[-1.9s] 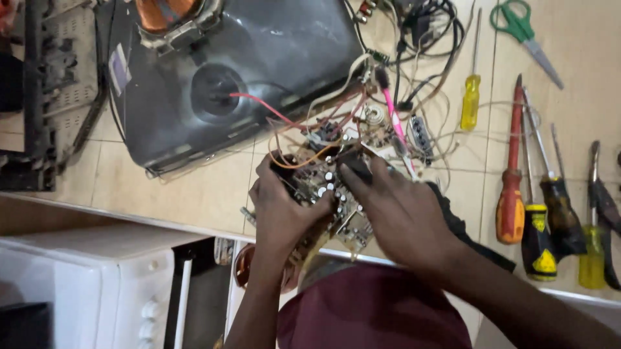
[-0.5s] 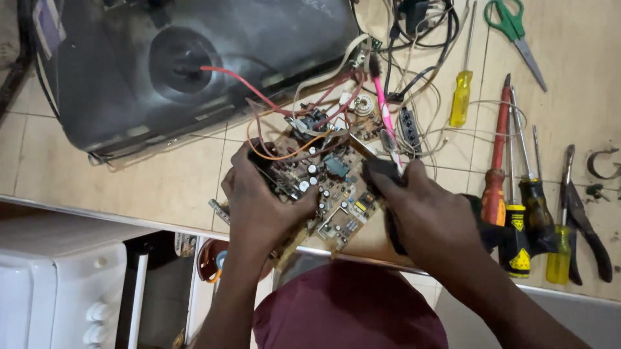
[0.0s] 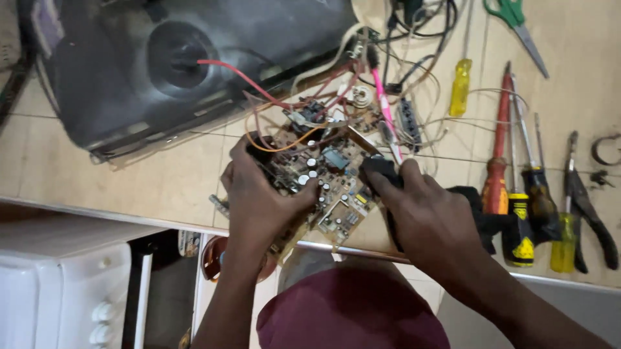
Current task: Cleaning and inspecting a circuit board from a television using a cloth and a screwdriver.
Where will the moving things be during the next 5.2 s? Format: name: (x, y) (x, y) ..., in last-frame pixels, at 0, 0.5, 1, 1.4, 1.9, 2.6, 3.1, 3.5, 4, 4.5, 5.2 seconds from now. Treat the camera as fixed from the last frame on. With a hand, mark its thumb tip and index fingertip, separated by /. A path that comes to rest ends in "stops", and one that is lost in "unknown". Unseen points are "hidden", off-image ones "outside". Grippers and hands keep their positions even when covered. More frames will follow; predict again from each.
black cloth: (386, 189) (379, 181) (395, 189) (423, 240) (344, 273) (331, 279) (345, 264) (364, 265) (364, 260) (321, 235) (411, 260)
right hand: (397, 207)/(376, 167) (396, 217)/(372, 178) (392, 218)/(378, 174) (406, 247)/(404, 196) (327, 259)/(335, 219) (315, 273)/(322, 226) (336, 263)/(350, 207) (348, 257)/(349, 216) (333, 239)/(329, 209) (324, 270)/(309, 235) (331, 246)/(319, 226)

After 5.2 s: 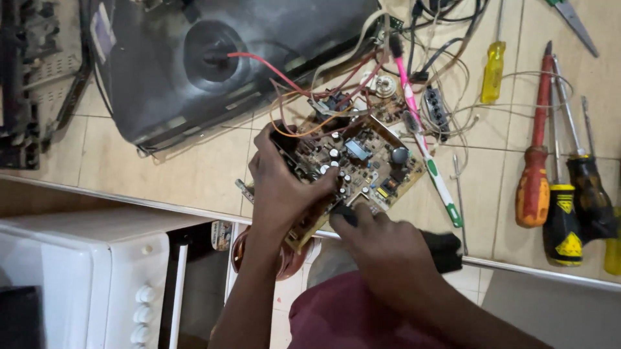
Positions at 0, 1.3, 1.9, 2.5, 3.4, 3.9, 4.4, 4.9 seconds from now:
black cloth: (437, 250) (392, 259) (405, 279) (429, 237) (431, 244) (412, 190) (390, 169) (442, 237)
left hand: (337, 175)/(276, 127) (341, 174)/(276, 130) (338, 174)/(275, 129) (338, 174)/(280, 132) (341, 173)/(286, 134) (325, 174)/(274, 131) (324, 176)/(275, 129) (335, 180)/(285, 128)
right hand: (353, 234)/(341, 214) (376, 243)/(382, 197) (389, 264)/(385, 217) (422, 202)/(412, 170) (434, 215)/(416, 158) (400, 175)/(388, 161) (421, 173)/(384, 168) (392, 204)/(375, 180)

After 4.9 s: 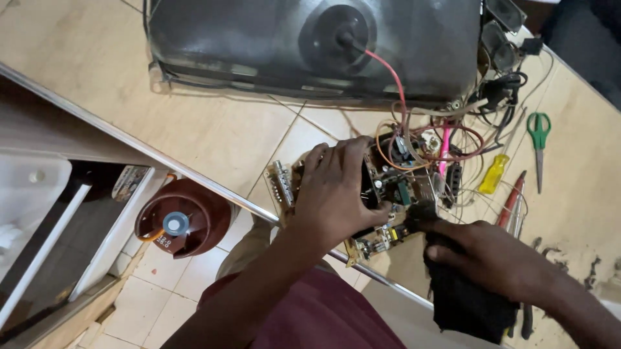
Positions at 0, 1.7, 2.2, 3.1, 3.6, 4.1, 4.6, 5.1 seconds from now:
black cloth: (466, 291) (380, 289) (465, 263) (383, 247) (385, 246) (386, 249) (396, 255) (445, 246)
television main circuit board: (361, 196) (351, 192) (351, 192) (337, 194) (343, 196) (338, 201) (344, 202) (357, 200)
left hand: (389, 209)/(367, 141) (389, 301)/(364, 291) (323, 241)/(258, 166) (303, 236)/(312, 155) (304, 239)/(313, 155) (305, 234)/(314, 150) (314, 238)/(326, 149) (350, 233)/(350, 146)

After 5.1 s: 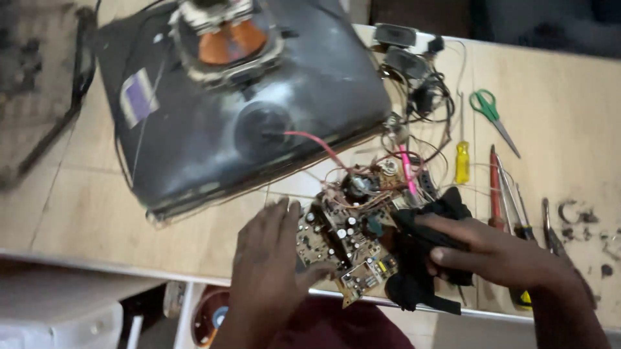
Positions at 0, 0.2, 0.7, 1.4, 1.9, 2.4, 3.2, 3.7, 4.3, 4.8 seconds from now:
black cloth: (425, 252) (438, 253) (471, 249) (457, 209) (454, 209) (460, 208) (438, 217) (441, 229) (404, 265) (415, 240)
television main circuit board: (335, 242) (319, 233) stops
small socket board with bundle of wires: (389, 172) (389, 172) (411, 156) (384, 128) (385, 140) (383, 139) (369, 146) (377, 139) (374, 137) (376, 131)
left hand: (340, 274)/(302, 205) (379, 235)/(387, 189) (433, 140)/(406, 152) (337, 172)/(335, 166) (336, 170)/(332, 172) (327, 166)/(329, 169) (334, 150)/(337, 159) (344, 149)/(339, 155) stops
right hand: (429, 248)/(406, 223) (441, 217)/(415, 214) (431, 201)/(411, 182) (373, 189)/(365, 175) (369, 188)/(373, 193) (391, 178)/(381, 176) (358, 232)/(353, 198) (367, 220)/(358, 203) (370, 187)/(373, 194) (347, 193)/(348, 189)

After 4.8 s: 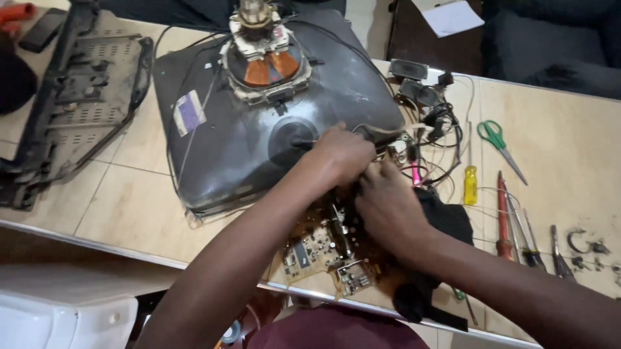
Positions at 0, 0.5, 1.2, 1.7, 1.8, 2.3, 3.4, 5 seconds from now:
black cloth: (432, 252) (425, 269) (451, 241) (497, 246) (498, 240) (490, 239) (458, 248) outside
television main circuit board: (335, 242) (335, 242) (335, 242) (338, 238) (337, 242) (344, 245) (327, 248) (411, 269)
small socket board with bundle of wires: (396, 152) (396, 150) (393, 182) stops
left hand: (365, 164)/(361, 172) (359, 167)/(359, 171) (370, 190)/(372, 159) (440, 271)/(402, 211) (441, 258)/(398, 207) (436, 270)/(396, 213) (396, 292)/(396, 230) outside
right hand: (369, 204)/(369, 201) (373, 199)/(366, 195) (491, 233)/(480, 220) (577, 227)/(579, 198) (539, 227)/(540, 190) (513, 212)/(519, 197) (409, 264)/(412, 264) outside

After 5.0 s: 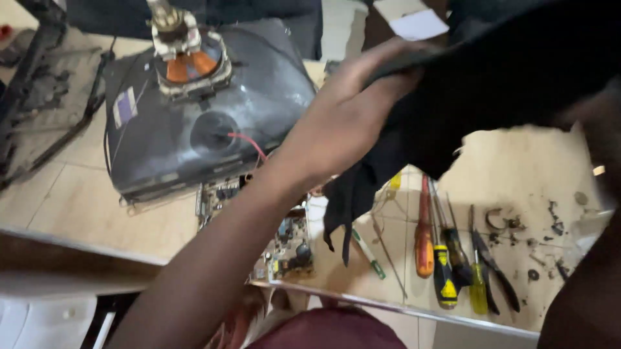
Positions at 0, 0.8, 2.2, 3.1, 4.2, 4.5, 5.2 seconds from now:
black cloth: (456, 102) (431, 224) (329, 262) (319, 269) (209, 319) (243, 312) (291, 272)
television main circuit board: (272, 231) (272, 231) (274, 226) (246, 236) (239, 233) (239, 233) (237, 228)
left hand: (407, 77)/(433, 55) (422, 245)/(430, 229) (317, 264)/(292, 215) (274, 292)/(232, 229) (191, 326)/(220, 290) (207, 320)/(223, 304) (246, 283)/(229, 251)
right hand: (478, 151)/(545, 38) (461, 218)/(483, 203) (335, 261)/(327, 244) (319, 277)/(317, 237) (212, 335)/(233, 295) (248, 317)/(265, 279) (275, 262)/(284, 255)

